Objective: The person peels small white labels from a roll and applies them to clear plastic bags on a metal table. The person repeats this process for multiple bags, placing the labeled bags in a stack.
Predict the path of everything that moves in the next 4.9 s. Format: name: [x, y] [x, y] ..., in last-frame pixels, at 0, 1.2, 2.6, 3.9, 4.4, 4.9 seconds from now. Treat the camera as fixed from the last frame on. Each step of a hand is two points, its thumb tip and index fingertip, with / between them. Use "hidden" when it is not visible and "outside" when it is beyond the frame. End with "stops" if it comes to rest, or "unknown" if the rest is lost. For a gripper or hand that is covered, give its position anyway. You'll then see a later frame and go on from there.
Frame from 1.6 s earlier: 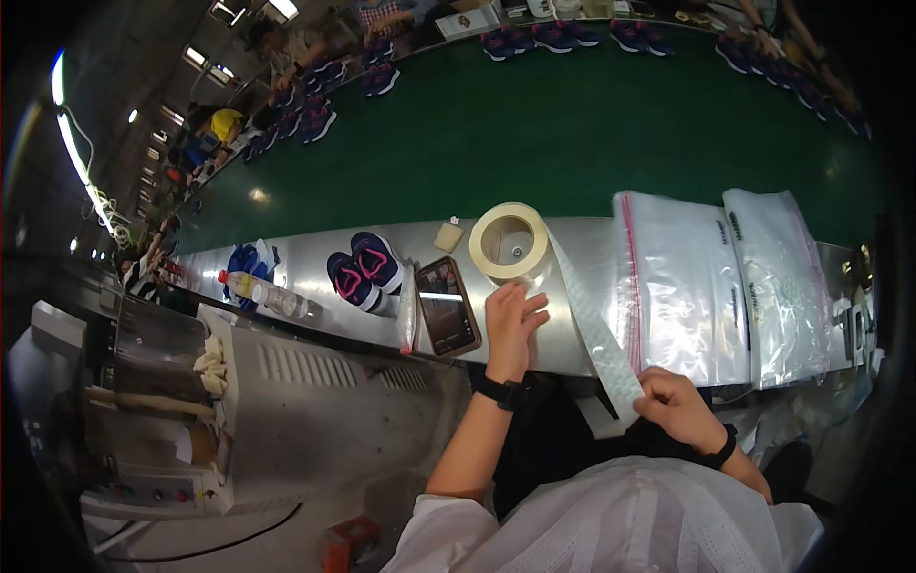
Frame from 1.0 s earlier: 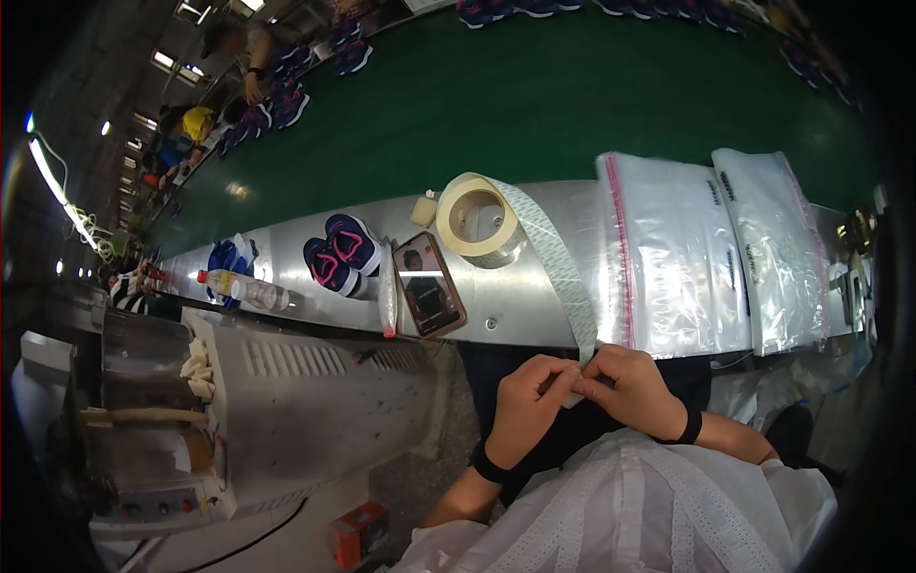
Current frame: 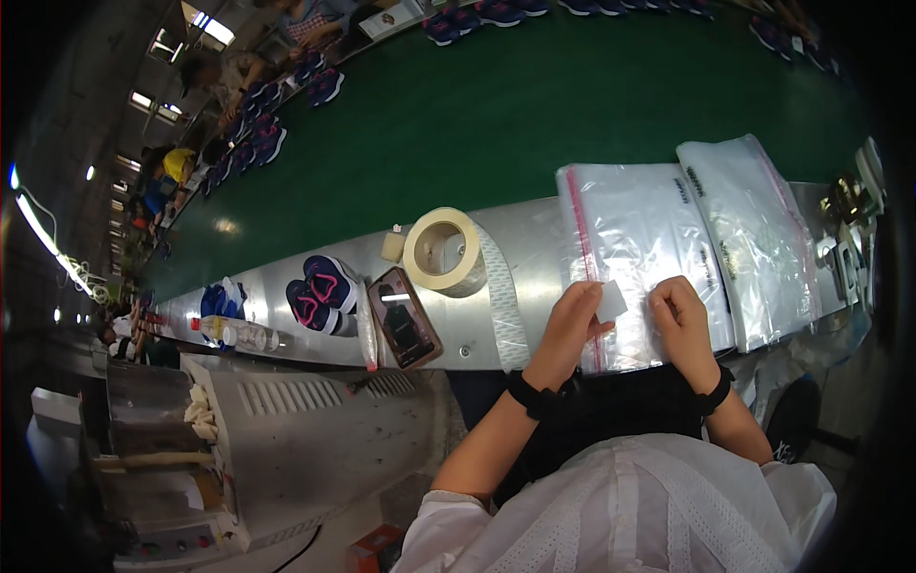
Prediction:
small white label: hidden hidden [563, 387] [610, 271] [583, 267] [638, 250]
clear plastic bag: [641, 265] [650, 259] [752, 240] stops
clear plastic bag: hidden hidden [646, 268] [645, 253] [644, 255] [643, 248]
left hand: [594, 285]/[609, 287] [568, 312]/[592, 305] [525, 330]/[514, 317] [586, 262]/[613, 263] [561, 265]/[591, 267] [620, 234]/[643, 243]
right hand: [653, 303]/[656, 303] [641, 314]/[640, 313] [578, 383]/[578, 384] [620, 322]/[642, 297] [627, 310]/[644, 295] [685, 280]/[681, 286]

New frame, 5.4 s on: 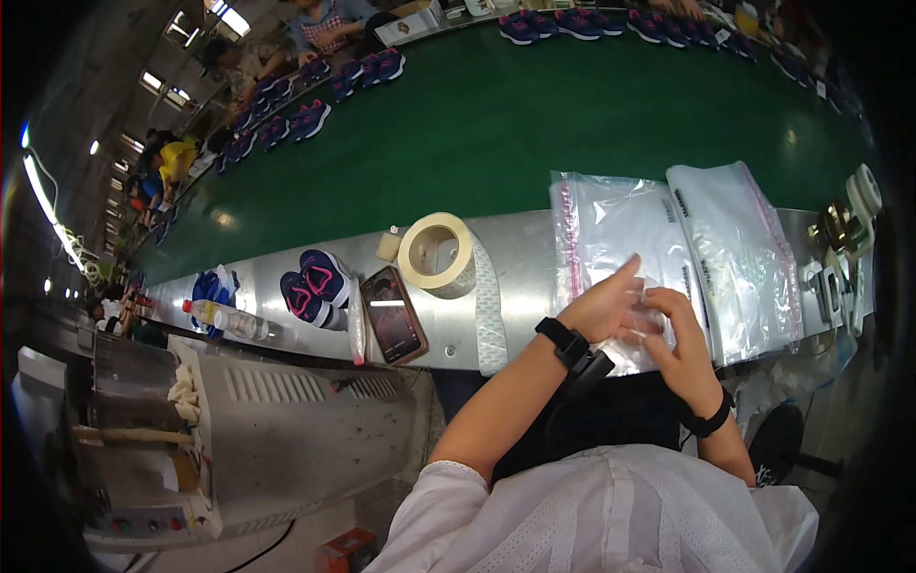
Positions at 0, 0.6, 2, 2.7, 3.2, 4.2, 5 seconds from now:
clear plastic bag: [627, 264] [623, 273] [739, 261] [748, 255] [737, 256] stops
left hand: [632, 258]/[650, 287] [570, 319]/[585, 320] [493, 359]/[482, 340] [504, 353]/[493, 338] [521, 346]/[523, 335] [468, 323]/[459, 309] [538, 338]/[540, 333]
right hand: [643, 343]/[649, 305] [647, 300]/[643, 309] [765, 278]/[769, 239] [793, 286]/[788, 259] [768, 339]/[769, 319] [572, 422]/[579, 423] [576, 410]/[574, 406]

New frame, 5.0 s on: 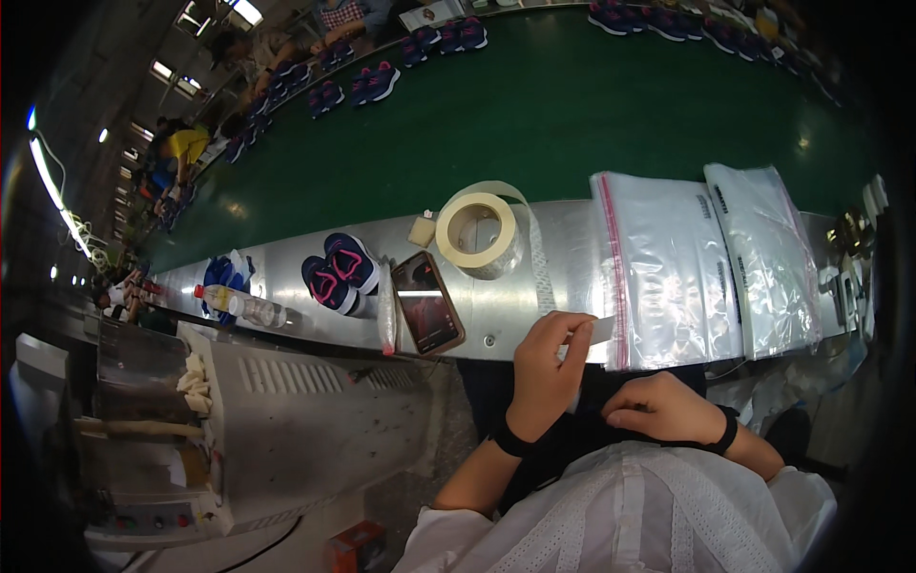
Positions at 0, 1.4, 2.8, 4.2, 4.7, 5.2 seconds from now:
small white label: [601, 329] [667, 252] hidden hidden hidden hidden
clear plastic bag: [666, 272] [663, 260] [767, 264] [764, 267] [766, 274] [761, 265]
left hand: [590, 328]/[591, 323] [644, 244]/[674, 261] [558, 347]/[571, 336] [701, 186]/[698, 183] [710, 175]/[700, 175] [690, 183]/[687, 184]
right hand: [620, 403]/[618, 399] [676, 300]/[675, 298] [818, 328]/[815, 336] [785, 235]/[778, 208] [798, 195]/[797, 181] [798, 238]/[797, 208]

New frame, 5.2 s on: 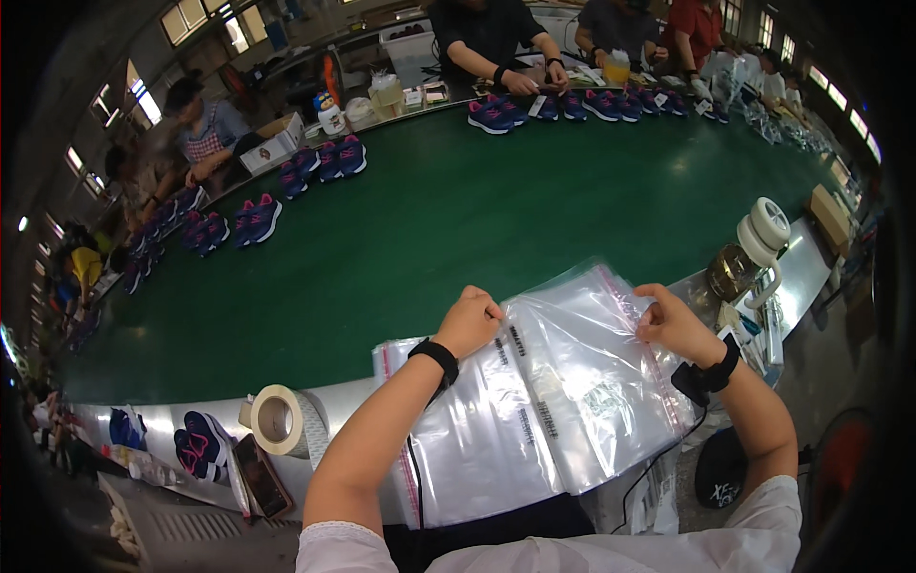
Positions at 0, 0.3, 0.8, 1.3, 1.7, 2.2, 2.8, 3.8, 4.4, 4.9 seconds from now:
small white label: hidden hidden hidden hidden hidden [396, 547] hidden [469, 474] hidden hidden
clear plastic bag: [598, 372] [599, 373] [596, 374] [604, 372] [581, 394] stops
clear plastic bag: [472, 435] [472, 435] [472, 435] [472, 435] [472, 435] [472, 435] [472, 435] [470, 416] [468, 408] [466, 425]
left hand: [497, 315]/[495, 316] [507, 317]/[504, 316] [502, 307]/[496, 305] [381, 454]/[395, 452] [363, 529]/[349, 515] [374, 521]/[384, 511] [385, 530]/[380, 523] [432, 472]/[452, 464] [475, 408]/[495, 421] [405, 472]/[428, 484]
right hand: [640, 334]/[637, 298] [643, 333]/[637, 299] [646, 325]/[641, 298] [683, 357]/[677, 334] [545, 536]/[535, 524] [403, 550]/[406, 547] [390, 535]/[388, 533] [473, 464]/[470, 459] [480, 478]/[474, 471] [457, 480]/[458, 474]

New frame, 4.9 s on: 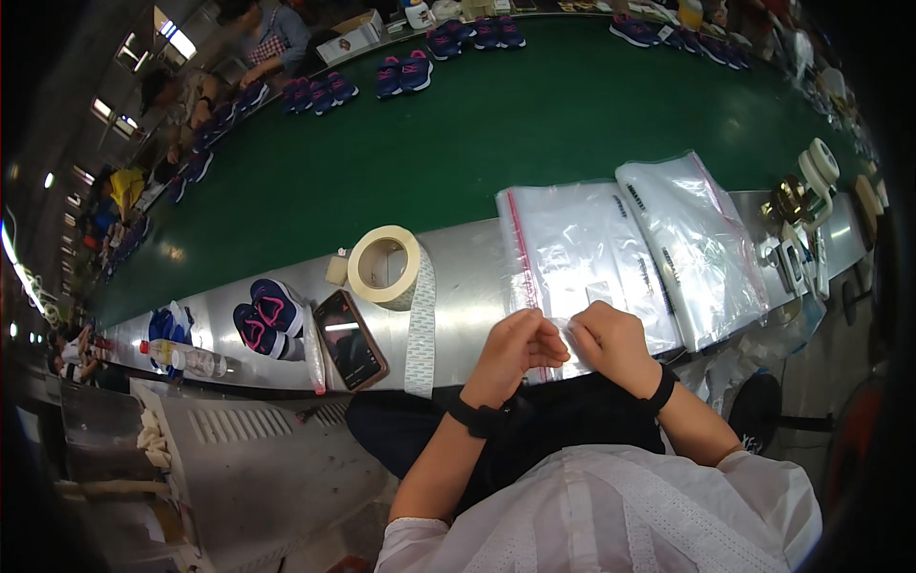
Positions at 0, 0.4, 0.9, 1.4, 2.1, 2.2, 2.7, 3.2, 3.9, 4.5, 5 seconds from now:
small white label: hidden hidden hidden [532, 424] [528, 425] [510, 416] [545, 373] [553, 376] hidden hidden hidden
clear plastic bag: [584, 275] [691, 245] [689, 246] [689, 246] [689, 246] [689, 246] [689, 246] [689, 246] [689, 246] [689, 246] hidden
clear plastic bag: hidden [583, 275] [583, 275] [583, 275] [583, 275] [583, 275] [583, 275] [582, 276] [575, 267] [579, 271] [692, 253]
left hand: [534, 314]/[554, 330] [516, 341]/[510, 318] [428, 402]/[403, 386] [511, 403]/[523, 391] [518, 406]/[512, 394] [521, 414]/[518, 402] [530, 371]/[528, 351] [541, 364]/[544, 351] [592, 267]/[599, 281] [547, 322]/[558, 325] [406, 397]/[432, 404]
right hand: [578, 330]/[578, 324] [761, 281]/[758, 291] [677, 293]/[679, 299] [522, 395]/[519, 395] [539, 416]/[543, 410] [524, 411]/[531, 407] [561, 366]/[567, 358] [587, 313]/[590, 312] [610, 308]/[606, 309] [583, 312]/[586, 320] [756, 308]/[756, 309]

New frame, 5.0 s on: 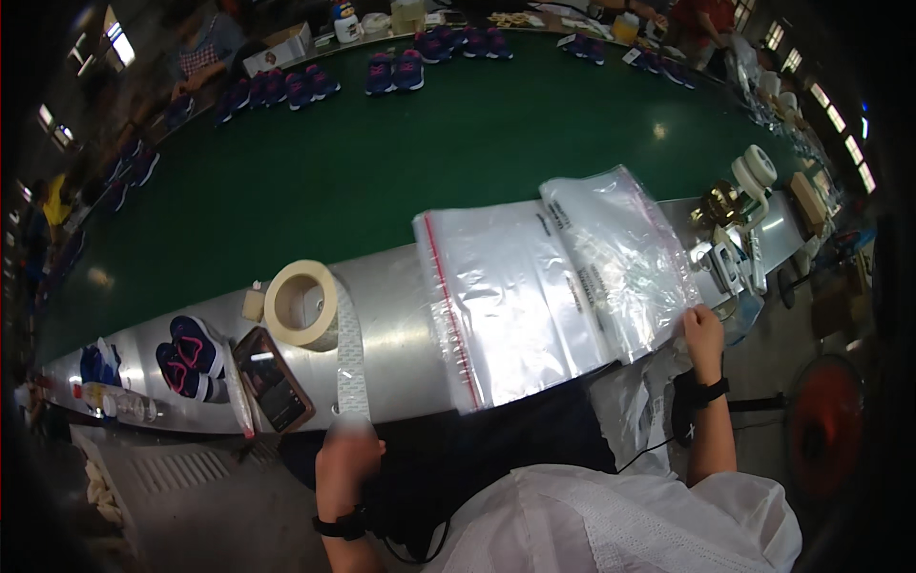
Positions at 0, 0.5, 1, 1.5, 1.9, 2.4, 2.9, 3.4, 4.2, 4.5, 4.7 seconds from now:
roll of white labels: [303, 304] [304, 307] [304, 301] [310, 287] [310, 286] [317, 283] stops
small white label: hidden hidden hidden [459, 451] [464, 430] [468, 387] [514, 389] hidden hidden hidden hidden
clear plastic bag: [512, 301] [512, 301] [512, 301] [512, 301] [512, 301] [512, 301] [508, 292] [511, 277] [513, 294] [619, 251] [626, 257]
left hand: [338, 432]/[366, 436] [422, 430]/[429, 420] [329, 336]/[332, 325] [457, 439]/[455, 435] [469, 431]/[468, 430] [449, 390]/[452, 377] [498, 390]/[485, 382] [511, 286]/[519, 295] [455, 347]/[469, 346] [457, 358]/[452, 340] [405, 404]/[424, 399]
right hand: [693, 311]/[693, 312] [475, 429]/[474, 419] [507, 440]/[515, 437] [463, 442]/[472, 436] [474, 435]/[481, 431] [502, 410]/[504, 406] [525, 330]/[527, 328] [582, 302]/[576, 315] [516, 347]/[521, 346] [690, 279]/[682, 295] [686, 311]/[690, 324]

